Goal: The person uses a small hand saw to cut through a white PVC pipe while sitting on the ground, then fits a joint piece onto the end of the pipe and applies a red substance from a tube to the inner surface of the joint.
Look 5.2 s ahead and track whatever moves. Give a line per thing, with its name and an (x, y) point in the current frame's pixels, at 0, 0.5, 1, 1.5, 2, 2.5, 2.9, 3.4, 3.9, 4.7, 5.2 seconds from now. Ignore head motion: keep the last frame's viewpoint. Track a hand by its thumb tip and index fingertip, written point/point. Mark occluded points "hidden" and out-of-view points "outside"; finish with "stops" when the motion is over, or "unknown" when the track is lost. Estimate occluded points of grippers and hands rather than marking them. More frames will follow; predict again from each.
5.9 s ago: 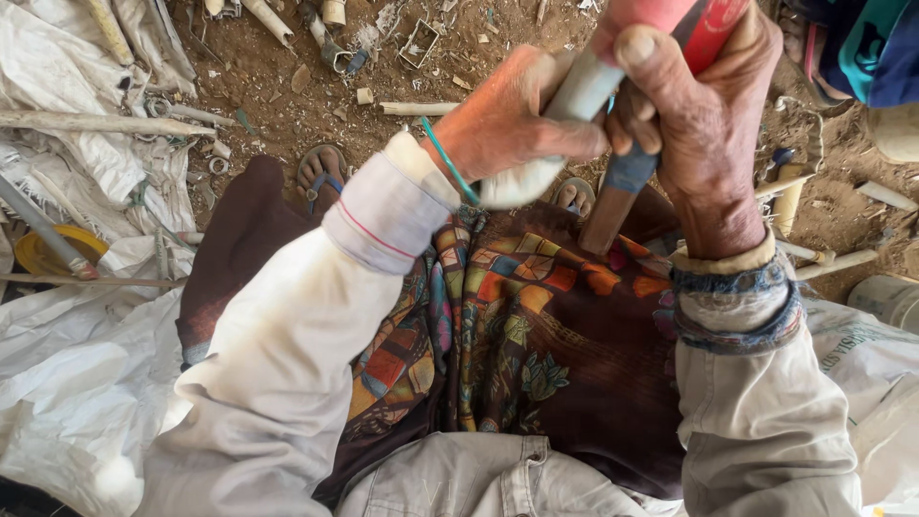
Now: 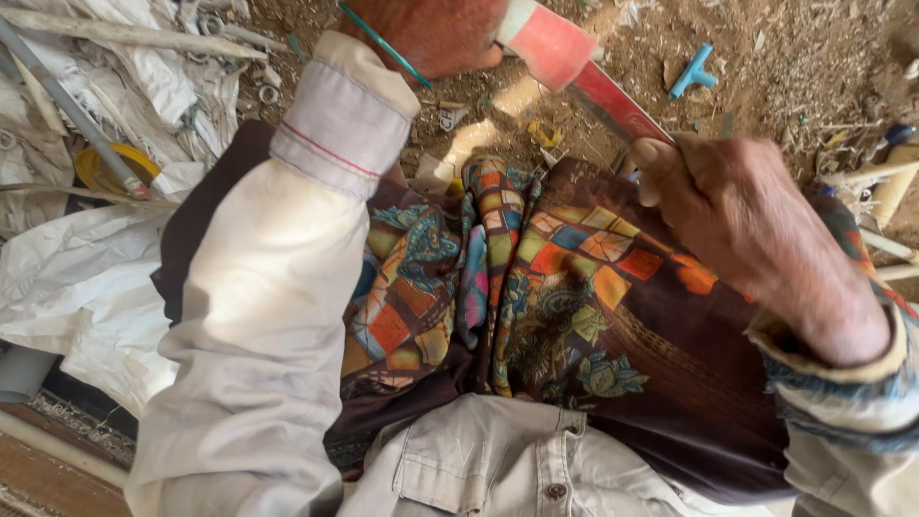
grey-white PVC pipe with elbow and red end fitting: hidden hidden hidden (498, 26) outside outside outside outside outside outside outside
red saw blade with blue taped grip: (669, 146) (660, 142) (678, 129) (688, 179) outside outside (755, 6) (845, 10) outside (773, 5) (798, 4)
right hand: (644, 177)/(655, 193) (652, 165)/(660, 214) (669, 152)/(691, 178) (685, 212)/(690, 208) outside outside (647, 24)/outside outside outside (686, 16)/outside (698, 11)/outside

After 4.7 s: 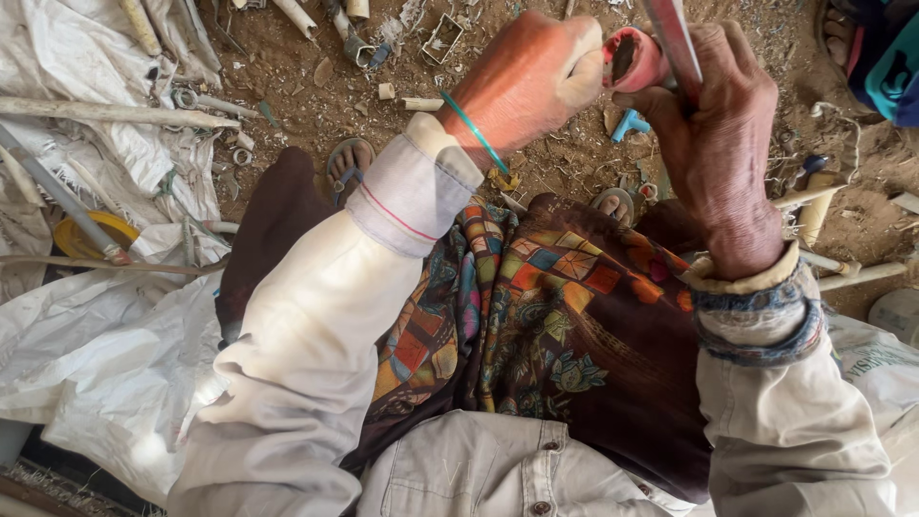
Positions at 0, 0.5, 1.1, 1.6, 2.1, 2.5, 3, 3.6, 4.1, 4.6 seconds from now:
grey-white PVC pipe with elbow and red end fitting: (636, 66) (648, 54) (641, 60) (626, 94) (602, 110) (627, 98) (633, 94) (621, 120) (633, 118) (623, 111)
red saw blade with blue taped grip: (689, 79) (707, 82) (702, 83) (664, 99) (628, 114) (673, 105) (658, 105) (682, 101) (711, 93) (699, 77)
left hand: (597, 53)/(574, 68) (636, 39)/(588, 86) (602, 44)/(578, 81) (631, 68)/(587, 80) (562, 101)/(551, 99) (618, 74)/(583, 107) (612, 90)/(595, 116) (606, 59)/(584, 77) (659, 68)/(659, 32) (634, 49)/(634, 30)
right hand: (621, 87)/(653, 42) (630, 88)/(662, 37) (626, 89)/(644, 39) (581, 124)/(621, 51) (573, 130)/(619, 96) (595, 124)/(617, 75) (616, 98)/(644, 77) (598, 110)/(610, 92) (620, 113)/(622, 84) (601, 112)/(617, 76)

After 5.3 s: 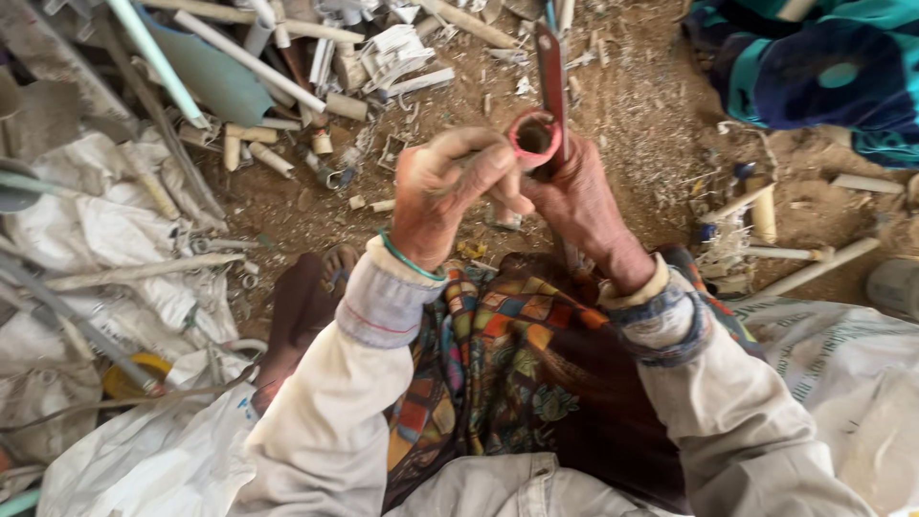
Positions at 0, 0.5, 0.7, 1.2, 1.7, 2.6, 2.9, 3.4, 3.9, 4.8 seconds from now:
grey-white PVC pipe with elbow and red end fitting: (527, 155) (538, 154) (540, 154) (510, 151) (491, 176) (488, 168) (493, 156) (483, 164) (493, 171) (505, 168)
red saw blade with blue taped grip: (561, 148) (575, 129) (571, 144) (560, 150) (533, 174) (536, 175) (541, 169) (520, 197) (535, 185) (540, 185)
left hand: (496, 155)/(512, 158) (463, 117)/(471, 138) (508, 148)/(505, 118) (478, 143)/(493, 133) (475, 146)/(472, 153) (452, 164)/(456, 189) (454, 156)/(460, 178) (459, 174)/(462, 189) (471, 179)/(464, 197) (484, 169)/(492, 183)
right hand: (497, 176)/(499, 154) (516, 165)/(514, 156) (517, 166)/(516, 156) (498, 176)/(516, 137) (492, 193)/(485, 158) (494, 194)/(487, 154) (495, 184)/(491, 139) (485, 204)/(482, 149) (481, 201)/(501, 148) (498, 184)/(505, 140)

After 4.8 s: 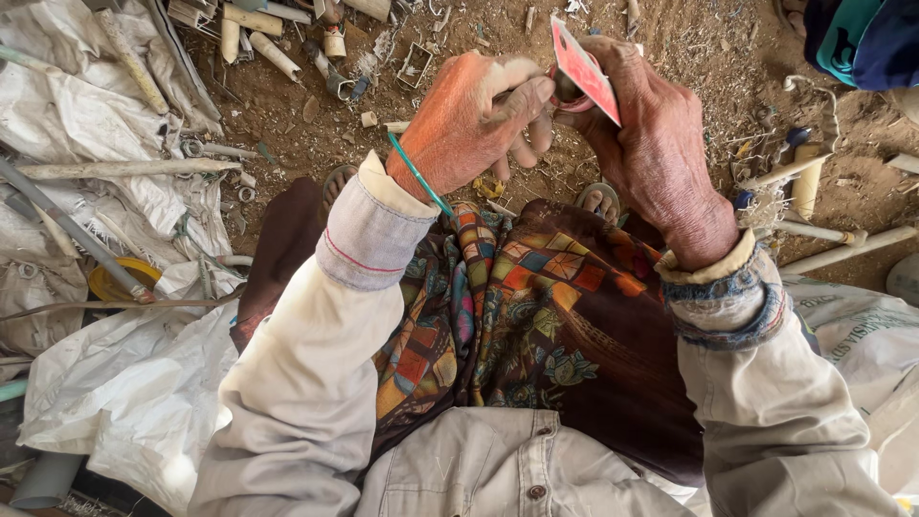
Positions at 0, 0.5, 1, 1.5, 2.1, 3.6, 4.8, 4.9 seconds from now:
grey-white PVC pipe with elbow and red end fitting: (573, 89) (596, 70) (610, 72) (590, 85) (591, 102) (616, 106) (579, 99) (590, 104)
red saw blade with blue taped grip: (612, 115) (634, 103) (611, 120) (632, 117) (647, 118) (662, 152) (681, 121) (684, 113)
left hand: (548, 86)/(551, 106) (564, 91)/(561, 121) (556, 92)/(544, 132) (564, 94)/(549, 123) (578, 90)/(570, 116) (632, 149)/(615, 127) (574, 130)/(557, 53) (581, 144)/(564, 68)
right hand: (559, 109)/(580, 51) (579, 96)/(604, 37) (583, 102)/(597, 58) (565, 117)/(594, 62) (576, 125)/(585, 88) (747, 39)/(665, 86) (694, 42)/(664, 94) (673, 43)/(655, 96)

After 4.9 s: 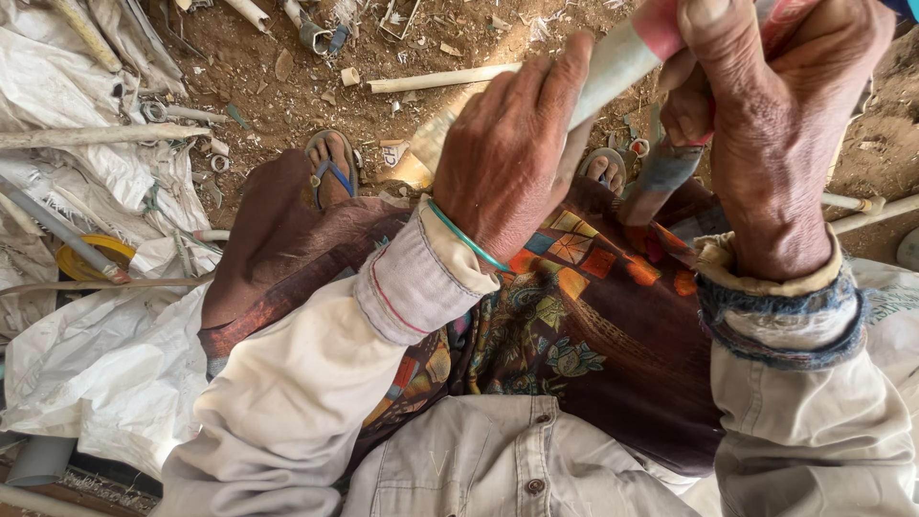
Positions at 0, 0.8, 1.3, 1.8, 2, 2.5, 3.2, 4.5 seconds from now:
grey-white PVC pipe with elbow and red end fitting: (603, 75) (553, 59) (524, 31) (517, 49) (515, 64) (509, 70) (506, 43) (531, 49)
red saw blade with blue taped grip: (718, 89) (764, 84) (745, 11) (660, 24) (647, 18) (617, 23) (580, 50) (605, 25)
left hand: (590, 119)/(573, 29) (600, 72)/(595, 52) (566, 45)/(554, 5) (572, 51)/(537, 45) (568, 61)/(548, 65) (544, 76)/(529, 83) (532, 63)/(507, 28) (505, 79)/(503, 36)
right hand: (713, 1)/(682, 65) outside outside (641, 3)/(636, 21) (626, 2)/(639, 19) (598, 21)/(618, 44) (576, 48)/(603, 76) (599, 42)/(623, 67)

